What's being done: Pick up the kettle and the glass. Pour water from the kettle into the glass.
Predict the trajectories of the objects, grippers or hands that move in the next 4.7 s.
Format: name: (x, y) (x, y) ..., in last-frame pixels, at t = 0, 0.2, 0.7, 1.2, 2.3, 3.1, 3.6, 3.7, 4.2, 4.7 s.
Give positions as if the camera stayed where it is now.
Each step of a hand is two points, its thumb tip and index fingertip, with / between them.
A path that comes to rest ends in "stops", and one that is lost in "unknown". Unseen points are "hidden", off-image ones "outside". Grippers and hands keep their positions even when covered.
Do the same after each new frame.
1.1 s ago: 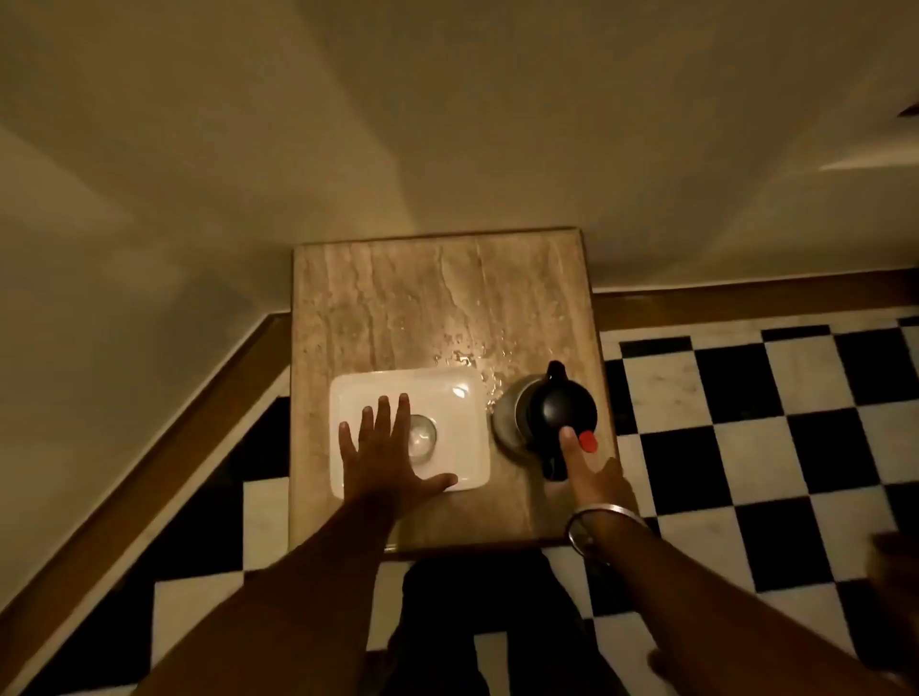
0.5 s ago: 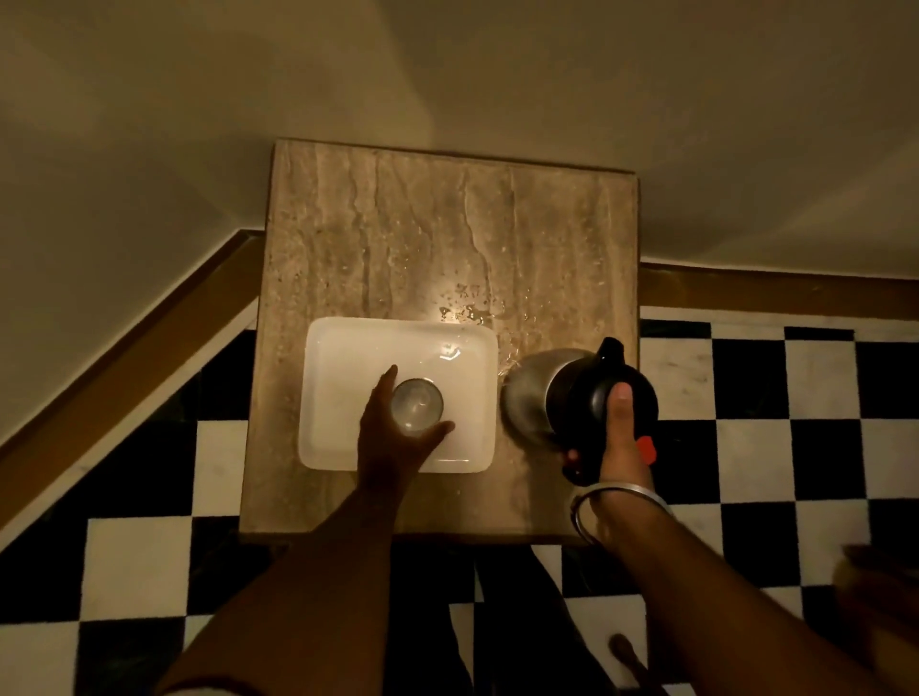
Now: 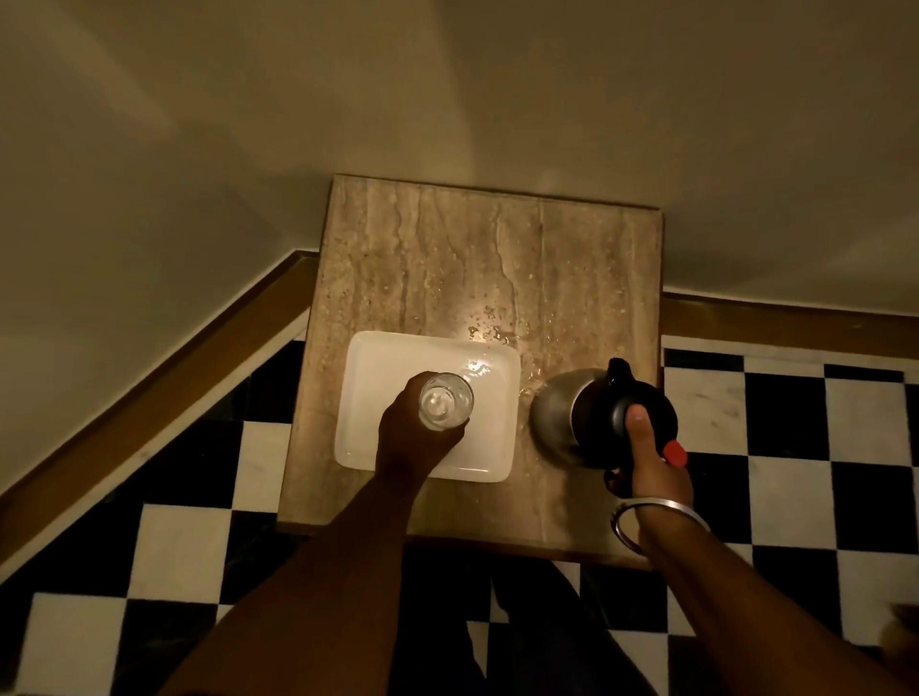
steel kettle with black lid: (603, 419) (616, 413) (844, 471) hidden hidden hidden hidden hidden hidden hidden
clear drinking glass: (444, 403) (447, 400) (498, 380) (542, 361) (555, 387) hidden hidden hidden hidden (613, 439)
left hand: (469, 421)/(437, 379) (475, 421)/(441, 374) (530, 432)/(476, 343) (580, 425)/(526, 290) (620, 496)/(532, 209) (725, 590)/(572, 261) (733, 626)/(548, 280) (759, 639)/(551, 269) (768, 618)/(558, 277) (707, 516)/(555, 265)
right hand: (636, 411)/(630, 427) (650, 392)/(643, 437) (858, 444)/(917, 506) unknown

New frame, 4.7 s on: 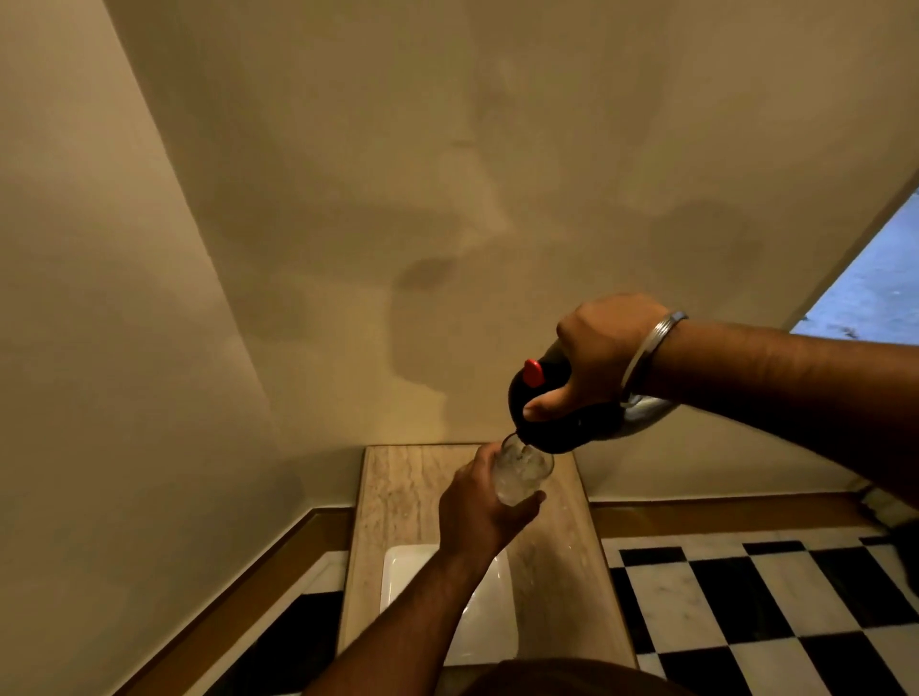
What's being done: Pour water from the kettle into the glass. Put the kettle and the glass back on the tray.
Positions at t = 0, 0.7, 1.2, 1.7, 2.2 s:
steel kettle with black lid: (589, 393) (615, 482) (580, 533) (563, 564) (563, 575)
clear drinking glass: (521, 469) (519, 499) (460, 556) (457, 589) (451, 596)
left hand: (547, 490)/(506, 448) (547, 519)/(506, 480) (482, 578)/(448, 543) (479, 603)/(448, 575) (469, 615)/(444, 580)
right hand: (523, 409)/(577, 371) (613, 427)/(638, 468) (632, 521)/(600, 562) (610, 571)/(574, 605) (617, 595)/(572, 620)

